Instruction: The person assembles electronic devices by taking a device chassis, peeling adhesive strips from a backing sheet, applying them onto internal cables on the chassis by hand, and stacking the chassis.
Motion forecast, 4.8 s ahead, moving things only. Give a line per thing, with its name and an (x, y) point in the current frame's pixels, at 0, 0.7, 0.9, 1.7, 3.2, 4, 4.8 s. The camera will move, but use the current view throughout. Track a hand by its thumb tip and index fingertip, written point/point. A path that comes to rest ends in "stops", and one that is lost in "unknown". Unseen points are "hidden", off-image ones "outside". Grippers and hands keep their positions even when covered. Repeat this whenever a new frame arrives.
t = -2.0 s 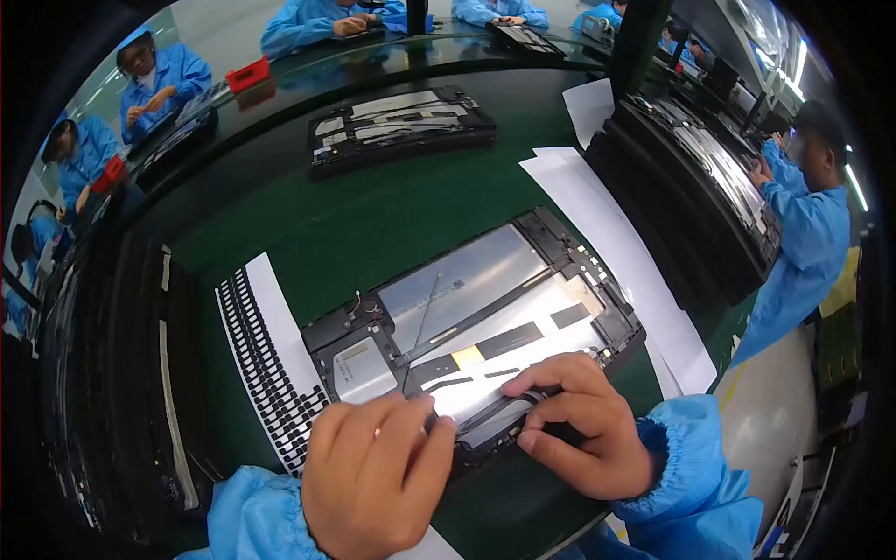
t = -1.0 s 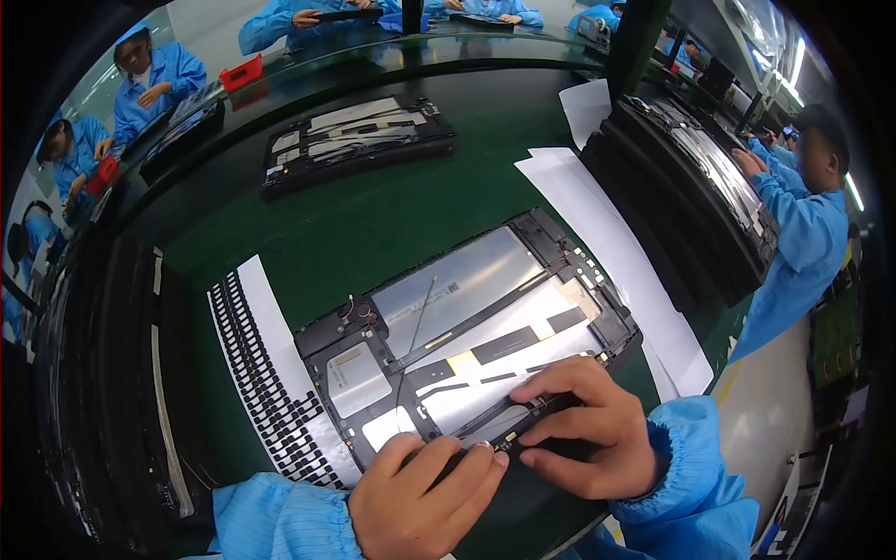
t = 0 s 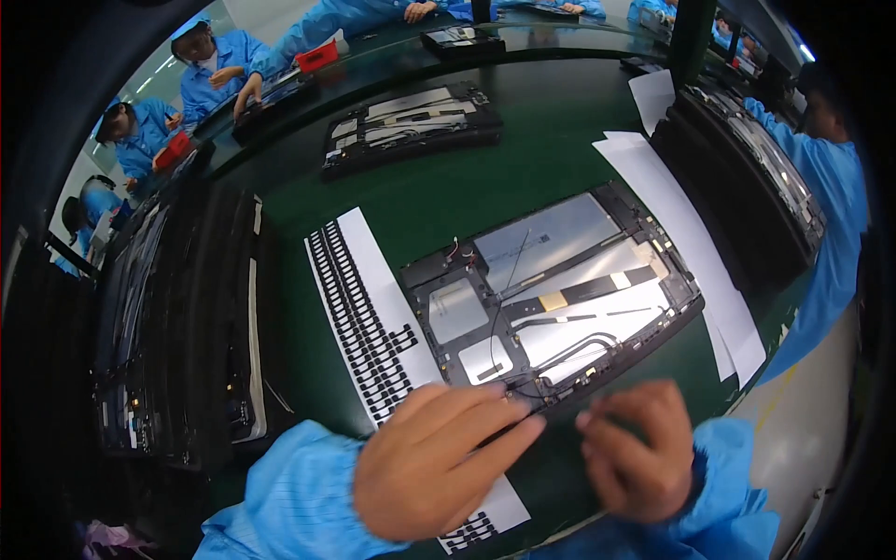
open tablet chassis: (553, 297) (553, 297) (553, 297) (566, 280) (537, 290) (119, 245) (134, 300)
open tablet chassis: (409, 122) (409, 122) (409, 122) (409, 122) (409, 122) (409, 122) (294, 172)
white backing sheet with black adhesive strips: (392, 364) (377, 380) (359, 334) stops
left hand: (490, 457)/(529, 422) (434, 519)/(450, 481) (548, 476)/(588, 429) (610, 407)/(636, 365) (493, 244)/(475, 203) (85, 261)/(75, 265) (137, 470)/(83, 445)
right hand: (597, 446)/(595, 425) (579, 486)/(583, 483) (702, 313)/(704, 315) (664, 342)/(664, 341) (574, 444)/(602, 379) (136, 280)/(206, 164) (307, 226)/(301, 203)

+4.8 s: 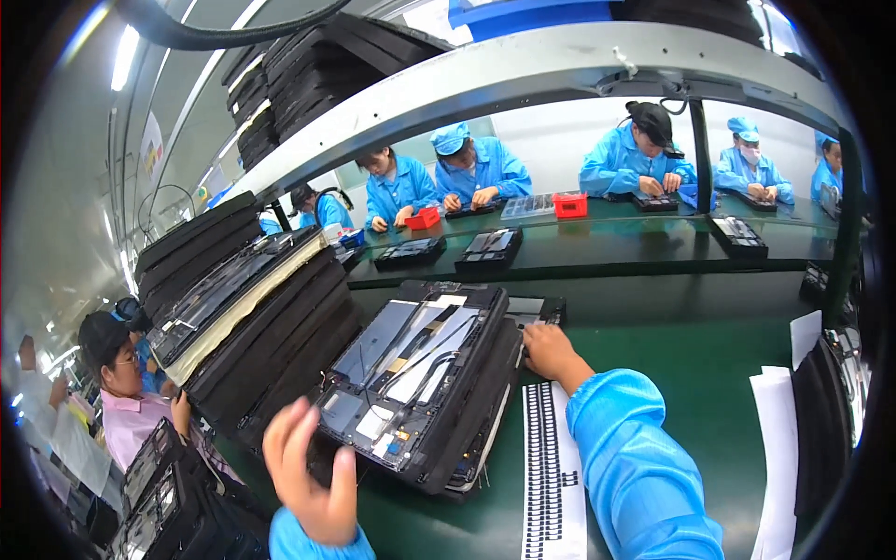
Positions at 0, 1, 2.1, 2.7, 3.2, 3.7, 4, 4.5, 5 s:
open tablet chassis: (529, 314) (607, 323) (652, 303) (682, 460) (668, 453) (668, 453) (665, 456) (663, 462) (662, 465)
white backing sheet with black adhesive strips: (553, 476) (553, 476) (553, 476) (548, 500) (548, 481) (553, 487) (548, 462) stops
left hand: (346, 456)/(312, 416) (614, 451)/(606, 406) (605, 340)/(528, 311) outside/(543, 542) (535, 527)/(546, 488) (533, 524)/(546, 485) (597, 555)/(623, 535) (600, 550)/(624, 532) outside/(643, 535)
right hand: (522, 359)/(526, 340) (651, 346)/(657, 335) (749, 283)/(735, 290) (758, 437)/(761, 425) (562, 495)/(573, 484) (638, 475)/(637, 469) (714, 511)/(715, 507) (673, 526)/(679, 521) (668, 526)/(675, 520)

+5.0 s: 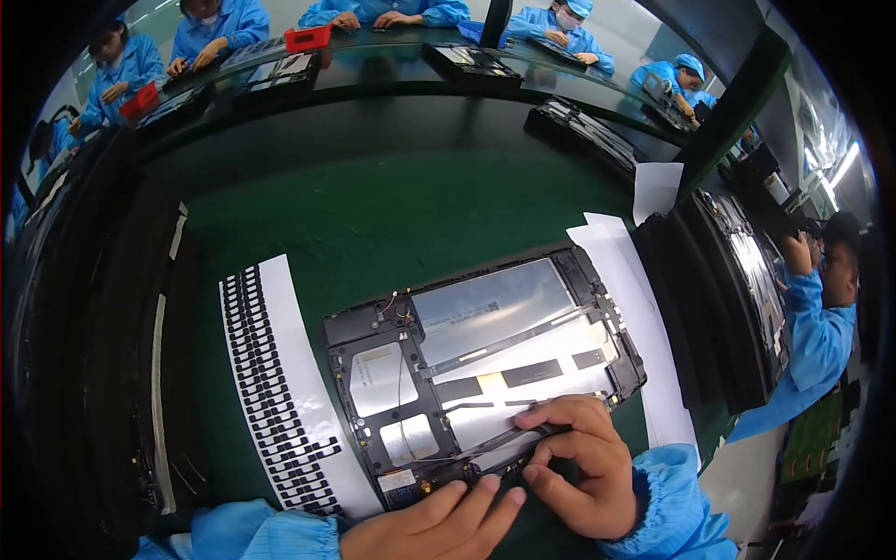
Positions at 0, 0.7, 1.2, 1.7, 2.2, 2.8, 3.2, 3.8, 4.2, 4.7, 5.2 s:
open tablet chassis: (483, 371) (482, 369) (484, 355) (494, 355) (494, 355) (494, 355) (494, 355) (486, 354) (492, 355) (500, 356) (516, 352)
white backing sheet with black adhesive strips: (287, 406) (287, 406) (287, 406) (324, 463) (326, 463) (321, 456) (331, 451) (290, 386) stops
left hand: (474, 550)/(499, 511) (476, 533)/(498, 494) (471, 518)/(505, 486) outside/(384, 546) outside/(401, 556) outside outside (533, 487)/(553, 459) (534, 487)/(555, 459) (565, 483)/(582, 446) (578, 478)/(593, 442)
right hand: (530, 474)/(538, 467) (540, 480)/(538, 469) (545, 467)/(540, 449) outside outside outside outside (602, 420)/(604, 416) (601, 420)/(606, 413) (617, 420)/(624, 408) (613, 419)/(619, 407)

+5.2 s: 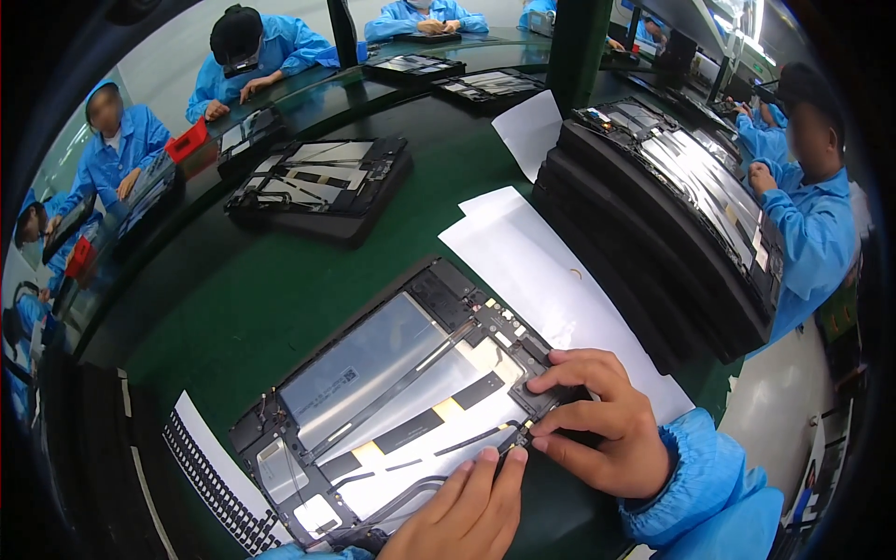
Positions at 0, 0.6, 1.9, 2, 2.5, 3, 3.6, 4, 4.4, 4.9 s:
open tablet chassis: (396, 409) (405, 404) hidden (58, 459) hidden (75, 451) (57, 333) (47, 319) (45, 331) hidden
open tablet chassis: (318, 179) (318, 179) (318, 179) (318, 179) (318, 179) (318, 179) (318, 179) (318, 179) (318, 179) (150, 285)
stack of chassis and foam pads: (98, 455) (98, 455) (98, 455) (98, 455) (98, 455) (132, 471) (114, 363) (95, 353) (87, 358) (57, 391)
left hand: (497, 526)/(505, 486) (377, 487)/(393, 422) unknown
right hand: (538, 448)/(536, 437) (548, 440)/(550, 432) (38, 412)/(54, 383) (51, 415)/(67, 386) (69, 372)/(91, 373) (193, 393)/(172, 382) (211, 337)/(209, 312) (157, 357)/(173, 311) (171, 376)/(178, 331) (230, 305)/(225, 278)

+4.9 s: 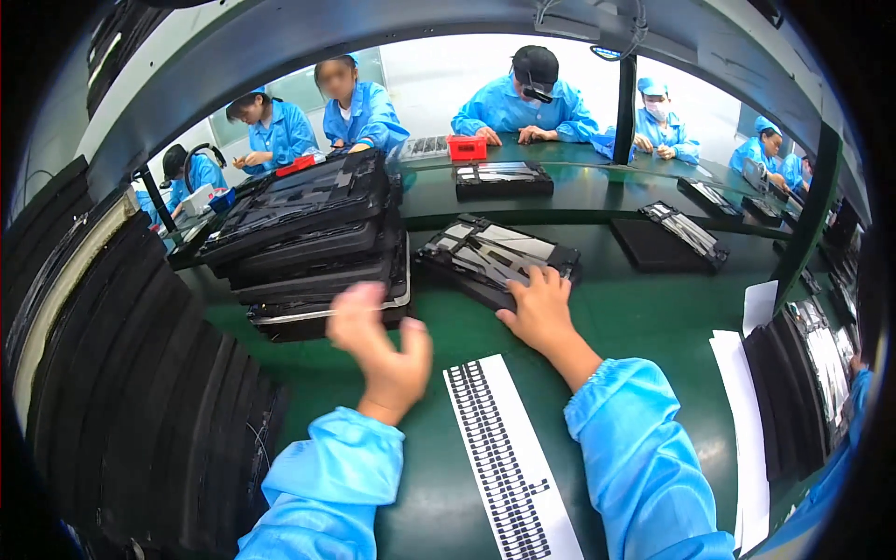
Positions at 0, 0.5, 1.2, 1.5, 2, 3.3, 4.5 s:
open tablet chassis: (497, 259) (510, 261) (626, 326) (651, 451) (621, 469) stops
open tablet chassis: (683, 232) (683, 232) (683, 232) (683, 232) (660, 226) (608, 223) (533, 258)
black foam pad: (658, 245) (658, 245) (658, 245) (658, 245) (658, 245) (583, 252) (575, 293)
white backing sheet with black adhesive strips: (510, 462) (510, 462) (516, 489) (491, 503) (488, 513) hidden hidden
left hand: (407, 319)/(374, 282) (473, 306)/(425, 270) (515, 513)/(494, 438) (491, 551)/(488, 477) (537, 490)/(535, 418) (535, 246)/(507, 241) (538, 282)/(469, 264)
right hand: (506, 312)/(515, 289) (563, 275)/(586, 277) (749, 307)/(736, 311) (751, 422)/(739, 424) (714, 289)/(717, 283) (678, 246)/(681, 238) (631, 238)/(637, 237)

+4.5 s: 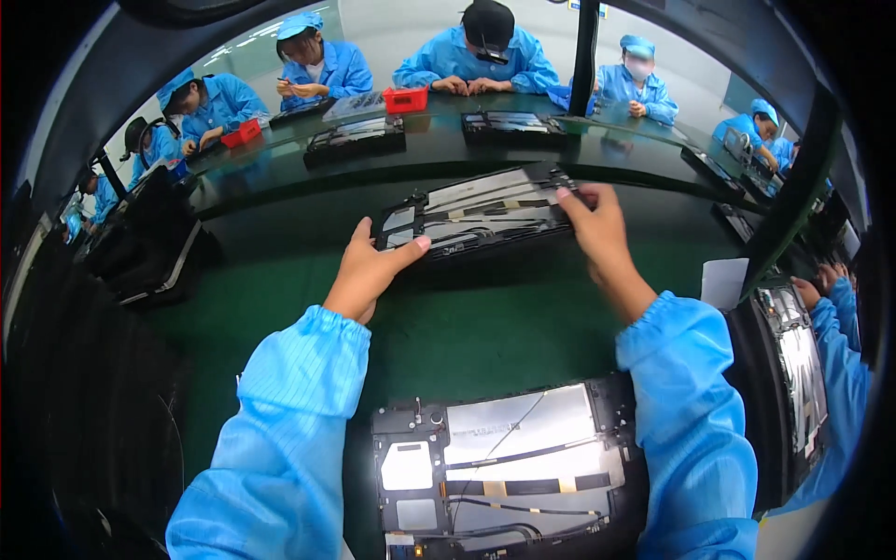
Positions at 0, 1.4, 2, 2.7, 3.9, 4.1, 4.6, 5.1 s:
open tablet chassis: (501, 473) (530, 467) (522, 474) (522, 474) (514, 473) stops
white backing sheet with black adhesive strips: hidden (286, 487) (337, 502) (339, 494) (343, 458) stops
left hand: (428, 240)/(368, 221) (301, 553)/(273, 484) outside/(348, 512) outside/(337, 505) outside outside outside outside
right hand: (557, 190)/(571, 191) (662, 522)/(681, 492) outside outside outside outside outside outside

